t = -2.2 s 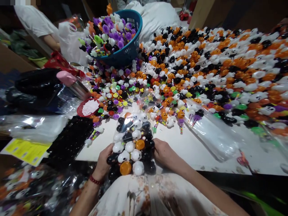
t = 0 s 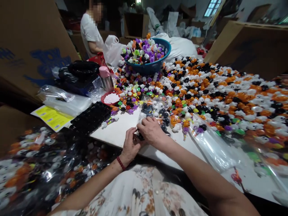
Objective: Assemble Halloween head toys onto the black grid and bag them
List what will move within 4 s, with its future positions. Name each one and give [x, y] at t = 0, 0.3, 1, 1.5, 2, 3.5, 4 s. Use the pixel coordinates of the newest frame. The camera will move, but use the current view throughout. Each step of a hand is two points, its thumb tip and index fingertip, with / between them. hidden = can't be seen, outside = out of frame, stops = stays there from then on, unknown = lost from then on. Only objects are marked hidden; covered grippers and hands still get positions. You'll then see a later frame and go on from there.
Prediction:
clear bag of Halloween toys: [153, 119] [153, 118] [154, 120] [154, 119] [154, 114] [142, 117] [147, 114]
left hand: [143, 140]/[138, 129] [141, 140]/[138, 128] [141, 138]/[141, 126] [138, 140]/[138, 133] [138, 134]/[140, 135] [142, 156]/[138, 165] [153, 135]/[156, 119]
right hand: [140, 131]/[139, 129] [142, 129]/[142, 128] [144, 136]/[139, 133] [144, 134]/[143, 126] [144, 129]/[145, 120] [137, 133]/[139, 131] [165, 133]/[173, 128]

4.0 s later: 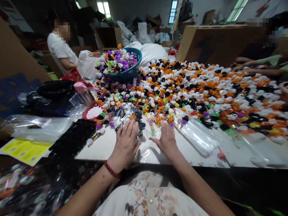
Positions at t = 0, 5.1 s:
left hand: [139, 140]/[138, 123] [76, 148]/[75, 148]
right hand: [151, 134]/[158, 127] [150, 163]/[148, 167]

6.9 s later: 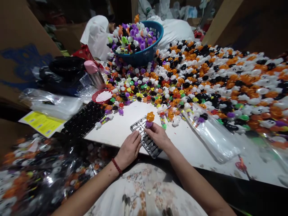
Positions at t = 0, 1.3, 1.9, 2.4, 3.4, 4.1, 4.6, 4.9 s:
black plastic grid: [147, 137] [134, 136] [138, 134] [143, 129] [141, 122] [142, 122] [145, 123] [144, 123]
orange pumpkin toy with purple collar: [150, 119] [141, 126] [124, 135] [128, 135] [120, 129] [122, 127] stops
black head toy with purple collar: [203, 117] [203, 117] [203, 117] [203, 117] [202, 116] [143, 122] [132, 117] [128, 118]
left hand: [141, 145]/[143, 136] [124, 153]/[122, 142] [125, 148]/[122, 130] [127, 142]/[128, 126] [127, 130]/[125, 122] [129, 131]/[127, 132] stops
right hand: [145, 129]/[146, 129] [133, 135]/[135, 133] [123, 145]/[124, 145] [128, 139]/[128, 140] [197, 119]/[200, 121] [151, 128]/[148, 126] [129, 126]/[128, 125] [128, 126]/[126, 125]

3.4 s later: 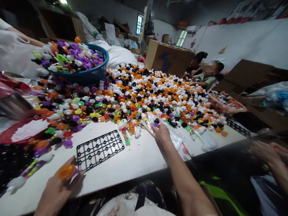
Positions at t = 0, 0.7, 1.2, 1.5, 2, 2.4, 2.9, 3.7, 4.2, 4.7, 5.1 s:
black plastic grid: [100, 150] [102, 149] [105, 149] [105, 149] [105, 149] [107, 147] [104, 153] [106, 151] stops
orange pumpkin toy with purple collar: [67, 172] [71, 169] [73, 167] [73, 168] [72, 168] [70, 169] [70, 172] [73, 168] stops
black head toy with purple collar: [156, 123] [100, 151] [84, 148] [76, 153] [75, 151] [70, 155] [72, 157] stops
white head toy with red collar: hidden hidden hidden hidden hidden hidden [126, 131] [80, 144] [78, 146] stops
left hand: [80, 169]/[77, 158] [83, 169]/[82, 170] [80, 172]/[80, 173] [81, 172]/[80, 173] [82, 170]/[80, 173] [81, 170]/[78, 173] [81, 171]/[77, 177] [56, 172]/[62, 149] [68, 164]/[73, 145] [73, 161]/[73, 142] [77, 160]/[79, 142]
right hand: [154, 126]/[157, 128] [113, 153]/[109, 151] [83, 162]/[81, 160] [82, 161]/[79, 161] [81, 161]/[78, 161] [81, 162]/[79, 161] [127, 134]/[127, 133] [83, 154]/[82, 152] [81, 154]/[80, 155] [82, 157]/[80, 158] [126, 128]/[123, 127]

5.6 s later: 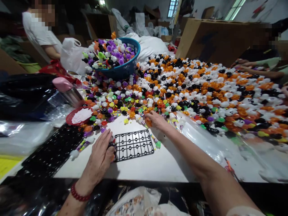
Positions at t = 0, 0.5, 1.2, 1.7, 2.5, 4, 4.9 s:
orange pumpkin toy: [148, 119] [138, 118] [115, 128] [112, 129] [112, 126] stops
left hand: [112, 149]/[113, 133] [110, 148]/[112, 132] [110, 148]/[111, 132] [109, 146]/[109, 131] [136, 165]/[135, 152] [121, 168]/[124, 159] [122, 168]/[124, 157]
right hand: [151, 121]/[145, 117] [137, 123]/[136, 120] [117, 136]/[114, 135] [117, 137]/[114, 135] [141, 118]/[143, 119] [124, 155]/[122, 155] [123, 146]/[122, 146]

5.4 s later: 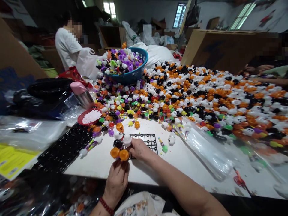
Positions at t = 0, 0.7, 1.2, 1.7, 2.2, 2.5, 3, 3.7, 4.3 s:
orange pumpkin toy: hidden hidden [163, 106] [149, 120] [133, 131] [129, 135] stops
right hand: [129, 149]/[126, 147] [151, 123]/[150, 122] [163, 114]/[163, 115] [145, 130]/[145, 129] [130, 139]/[130, 137] [130, 140]/[128, 139] [130, 141]/[128, 140] [166, 120]/[170, 118] [167, 120]/[170, 116]

